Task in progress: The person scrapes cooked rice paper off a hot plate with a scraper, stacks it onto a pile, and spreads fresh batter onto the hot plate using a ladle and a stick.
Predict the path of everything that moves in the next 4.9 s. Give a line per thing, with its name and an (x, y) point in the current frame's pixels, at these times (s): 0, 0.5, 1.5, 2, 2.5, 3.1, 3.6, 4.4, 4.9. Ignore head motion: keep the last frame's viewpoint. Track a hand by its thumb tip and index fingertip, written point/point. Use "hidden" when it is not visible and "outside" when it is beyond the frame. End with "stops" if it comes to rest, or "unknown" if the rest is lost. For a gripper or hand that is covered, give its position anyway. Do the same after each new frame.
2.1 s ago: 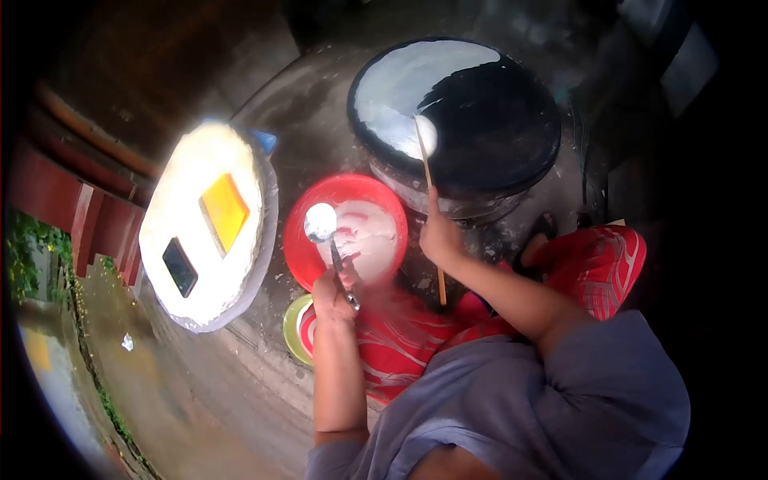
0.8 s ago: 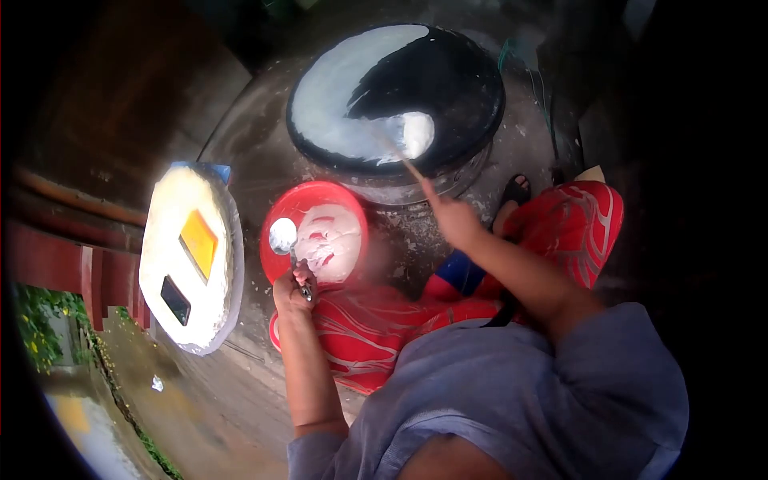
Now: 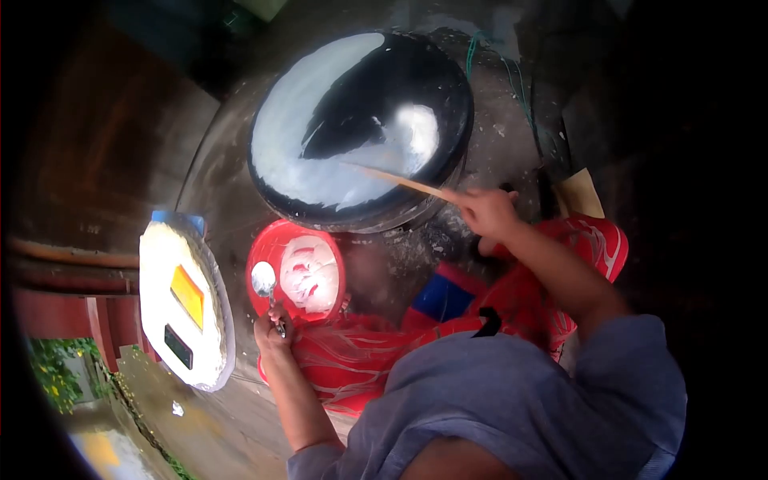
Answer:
long wooden spreading stick: (437, 192) (472, 164) (447, 52) (414, 38) (428, 68) (441, 83) (388, 108) (384, 124) (373, 142)
metal ladle: (272, 301) (271, 295) (266, 277) (265, 265) (265, 262) (267, 277) (264, 284) stops
left hand: (272, 307)/(274, 301) (269, 298)/(269, 294) (265, 284)/(267, 280) (261, 275)/(266, 270) (267, 277)/(269, 270) (268, 288)/(270, 285) (266, 294)/(269, 291) (266, 296)/(273, 290) (270, 292)/(276, 289)
right hand: (467, 207)/(445, 189) (501, 171)/(482, 160) (468, 61)/(450, 50) (435, 48)/(421, 37) (441, 79)/(433, 72) (448, 90)/(441, 85) (405, 113)/(396, 111) (409, 123)/(394, 119) (395, 166)/(378, 147)

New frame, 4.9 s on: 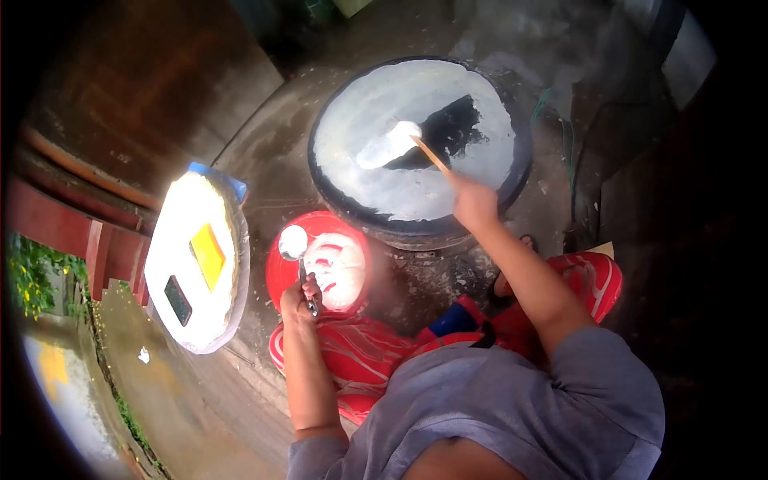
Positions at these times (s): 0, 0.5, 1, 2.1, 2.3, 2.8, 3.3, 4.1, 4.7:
long wooden spreading stick: (444, 169) (466, 167) (465, 161) (501, 149) (506, 161) (537, 153) (528, 162) (502, 193) (438, 205)
metal ladle: (302, 269) (303, 268) (303, 266) (305, 261) (303, 263) (309, 263) (312, 264) (310, 272) (347, 256)
left hand: (300, 277)/(309, 276) (300, 275)/(307, 273) (300, 277)/(308, 274) (300, 272)/(307, 272) (302, 272)/(307, 270) (303, 273)/(309, 272) (304, 276)/(315, 276) (298, 296)/(318, 291) (340, 276)/(358, 275)
right hand: (457, 196)/(447, 175) (476, 177)/(467, 167) (480, 192)/(474, 171) (514, 177)/(509, 158) (521, 185)/(521, 169) (551, 166)/(543, 157) (542, 180)/(535, 170) (510, 220)/(508, 206) (452, 234)/(451, 219)

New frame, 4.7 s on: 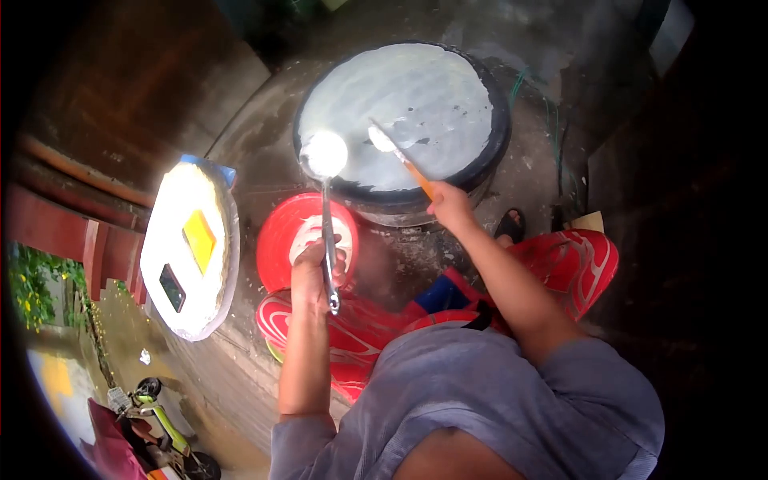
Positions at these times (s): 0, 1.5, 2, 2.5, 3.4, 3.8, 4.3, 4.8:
long wooden spreading stick: (416, 174) (469, 148) (487, 172) (492, 161) (453, 181) (469, 189) (458, 159) (488, 159)
metal ladle: (326, 220) (253, 250) (288, 262) (313, 258) stops
left hand: (320, 239)/(337, 238) (240, 284)/(256, 271) (278, 296)/(278, 292) (294, 287)/(303, 281) (302, 295)/(311, 289) (303, 298)/(313, 292) (305, 301)/(315, 294) (308, 308)/(318, 301)
right hand: (433, 201)/(430, 188) (481, 160)/(480, 157) (504, 190)/(501, 181) (497, 178)/(497, 162) (465, 210)/(460, 189) (480, 210)/(474, 196) (464, 195)/(470, 163) (496, 184)/(495, 171)

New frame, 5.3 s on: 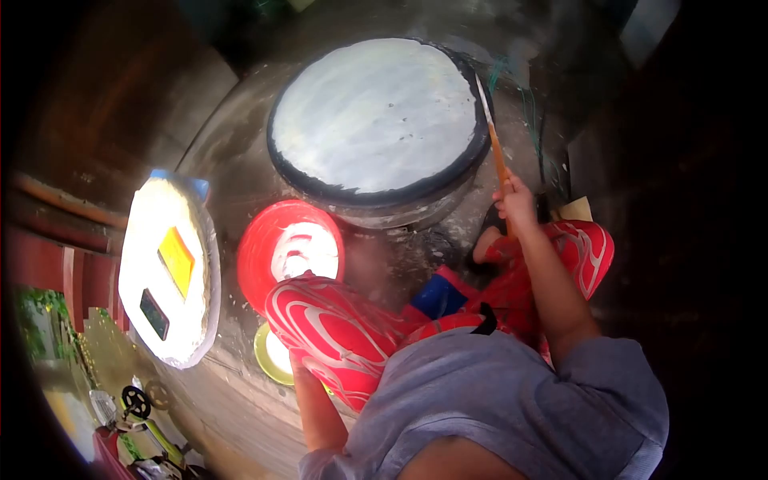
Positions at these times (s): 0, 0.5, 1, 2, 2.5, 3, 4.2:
long wooden spreading stick: (497, 152) (390, 135) (358, 106) (266, 328) (284, 329) (271, 328) (312, 241)
green plastic brush: hidden (289, 349) (293, 355) (301, 356) (300, 360) stops
left hand: (298, 324)/(307, 316) (298, 343)/(307, 331) (303, 349)/(312, 338) (314, 369)/(315, 369) (311, 369)/(320, 368) (310, 372)/(319, 372) (191, 282)/(183, 277)
right hand: (500, 184)/(498, 169) (415, 152)/(407, 143) (371, 128)/(366, 120) (263, 324)/(265, 320) (281, 319)/(280, 321) (263, 322)/(268, 322) (380, 266)/(376, 261)

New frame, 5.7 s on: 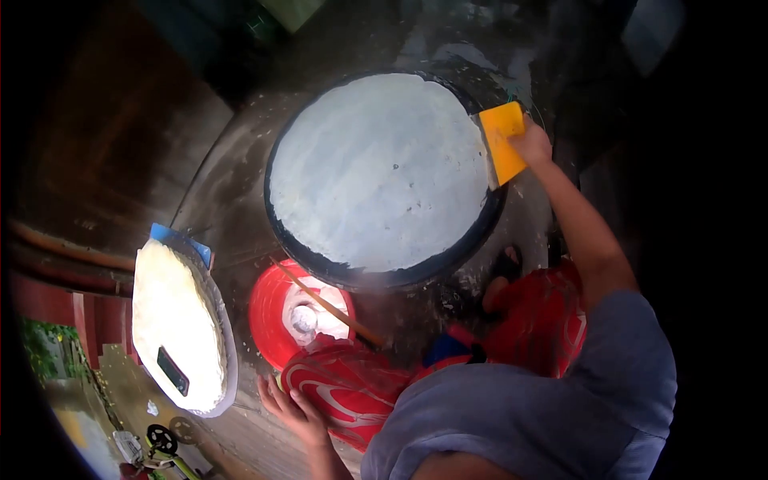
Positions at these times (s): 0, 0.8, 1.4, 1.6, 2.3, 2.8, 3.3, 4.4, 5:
yellow scraper with metal blade: (504, 143) (401, 60) (258, 186) (292, 276) (507, 134) (493, 234) (398, 304) (380, 289) (352, 271)
thin round white rice paper sheet: (379, 172) (379, 172) (379, 172) (379, 172) (379, 172) (379, 172) (379, 172) (370, 160) (371, 155)
left hand: (292, 391)/(271, 377) (280, 353)/(264, 342) (285, 368)/(269, 357) (292, 380)/(273, 369) (287, 413)/(270, 401) (294, 410)/(275, 396) (290, 415)/(273, 401) (348, 239)/(347, 233) (347, 210)/(346, 201)
right hand: (509, 134)/(526, 118) (407, 52)/(403, 37) (257, 165)/(235, 167) (275, 248)/(266, 257) (512, 131)/(520, 120) (501, 236)/(513, 224) (427, 316)/(411, 309) (396, 303)/(387, 297) (357, 284)/(355, 280)

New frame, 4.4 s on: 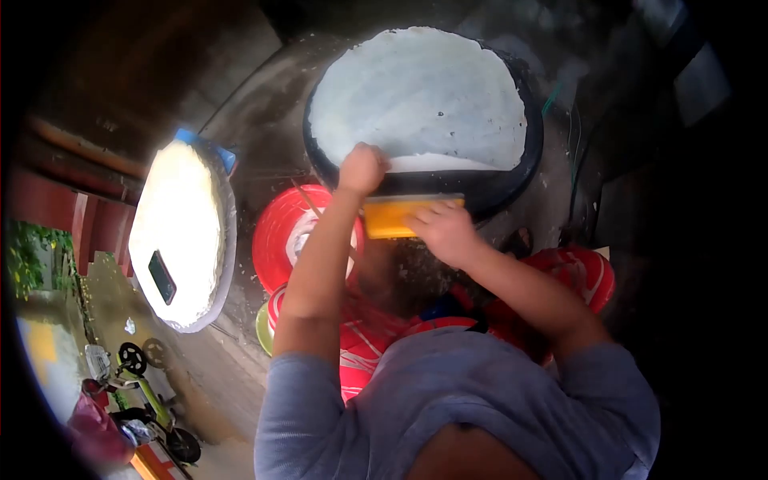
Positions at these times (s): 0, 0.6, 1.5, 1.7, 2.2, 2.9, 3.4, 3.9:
yellow scraper with metal blade: (406, 217) (382, 194) (433, 257) (426, 270) (434, 277) (442, 270) (419, 145) (169, 64)
thin round white rice paper sheet: (416, 106) (418, 101) (422, 100) (424, 108) (409, 78) (412, 143) (282, 125) (173, 166)
left hand: (383, 165)/(384, 160) (389, 137)/(390, 129) (385, 160)/(389, 147) (413, 188)/(420, 152) (420, 129)/(417, 127) (337, 194)/(335, 202) (174, 144)/(167, 141) (80, 235)/(81, 228)
right hand: (421, 229)/(414, 222) (386, 203)/(385, 200) (464, 271)/(453, 256) (454, 280)/(445, 268) (459, 279)/(454, 274) (465, 275)/(457, 262) (389, 68)/outside (125, 37)/(123, 37)

